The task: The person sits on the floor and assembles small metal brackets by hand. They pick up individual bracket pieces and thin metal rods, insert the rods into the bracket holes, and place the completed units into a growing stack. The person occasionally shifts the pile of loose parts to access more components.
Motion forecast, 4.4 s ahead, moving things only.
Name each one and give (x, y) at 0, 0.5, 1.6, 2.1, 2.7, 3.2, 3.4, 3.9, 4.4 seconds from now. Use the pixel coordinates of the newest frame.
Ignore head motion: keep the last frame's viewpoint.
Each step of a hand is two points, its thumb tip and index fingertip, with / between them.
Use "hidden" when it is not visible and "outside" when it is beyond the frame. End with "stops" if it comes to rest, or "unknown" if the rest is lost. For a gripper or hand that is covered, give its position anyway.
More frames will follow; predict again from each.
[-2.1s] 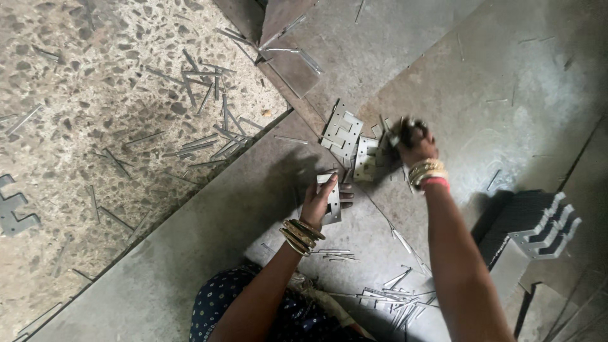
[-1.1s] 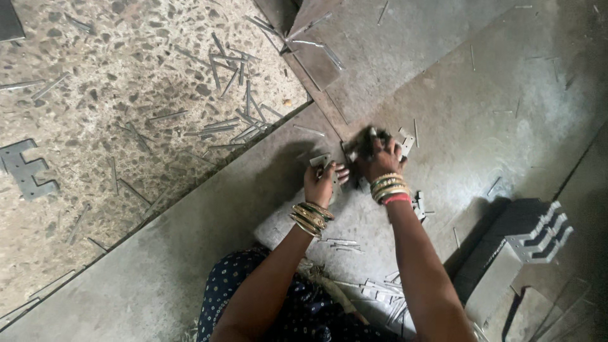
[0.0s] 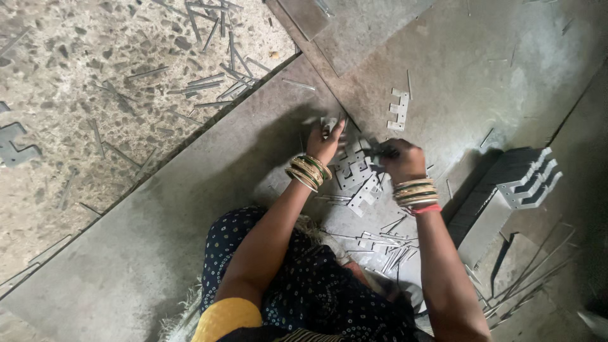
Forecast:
bunch of notched metal hinge plates: (331, 133) (333, 134) (331, 131) (353, 166) (354, 174) (356, 174) (355, 172) (353, 173) (349, 176)
notched metal hinge plate: (365, 196) (365, 196) (365, 196) (365, 196) (365, 196) (404, 183) (402, 187) (399, 172) (391, 173)
left hand: (342, 123)/(339, 125) (338, 125)/(339, 124) (343, 120)/(341, 115) (366, 140)/(357, 134) (367, 150)/(365, 153) (366, 153)/(365, 155) (368, 155)/(363, 153) (362, 138)/(356, 156) (357, 139)/(362, 154)
right hand: (379, 157)/(380, 144) (367, 188)/(352, 165) (372, 169)/(366, 163) (428, 190)/(439, 168) (414, 194)/(411, 176) (405, 186)/(424, 187) (401, 189)/(410, 185) (413, 181)/(407, 158) (407, 180)/(413, 166)

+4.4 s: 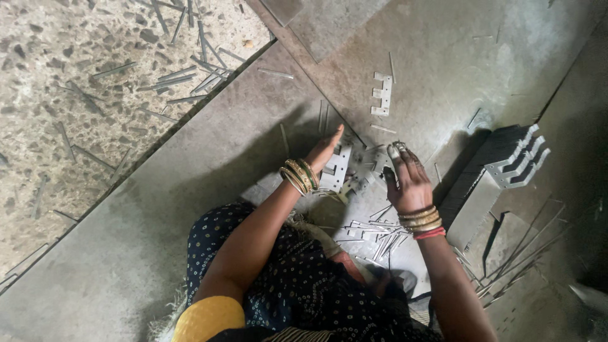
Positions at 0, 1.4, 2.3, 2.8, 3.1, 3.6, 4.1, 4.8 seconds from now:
bunch of notched metal hinge plates: (334, 169) (335, 153) (332, 151) (331, 151) (328, 150) (331, 148) (330, 154) (325, 152)
left hand: (340, 130)/(347, 145) (331, 124)/(335, 122) (335, 118)/(344, 138) (325, 113)/(339, 135) (326, 111)/(341, 131) (319, 108)/(344, 132) (333, 122)/(340, 145) (314, 118)/(323, 113)
right hand: (392, 172)/(397, 157) (388, 180)/(395, 167) (364, 192)/(359, 177) (357, 166)/(368, 147) (357, 166)/(360, 156) (354, 190)/(360, 165) (350, 188)/(356, 171) (370, 100)/(390, 96)

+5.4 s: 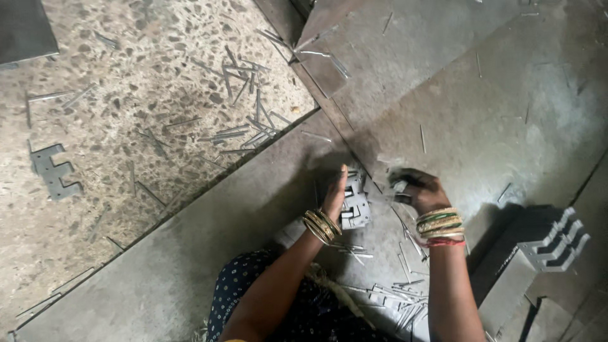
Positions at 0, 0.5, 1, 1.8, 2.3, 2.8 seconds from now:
bunch of notched metal hinge plates: (354, 201) (383, 221) (381, 235) (361, 230) (470, 253) (557, 277)
left hand: (342, 170)/(353, 166) (387, 217)/(370, 195) (369, 192)/(375, 201) (362, 194)/(367, 185) (364, 187)/(367, 190) (366, 187)/(368, 192)
right hand: (404, 189)/(398, 177) (372, 239)/(402, 203) (375, 243)/(388, 226) (364, 239)/(371, 215) (476, 270)/(477, 254) (541, 285)/(587, 286)

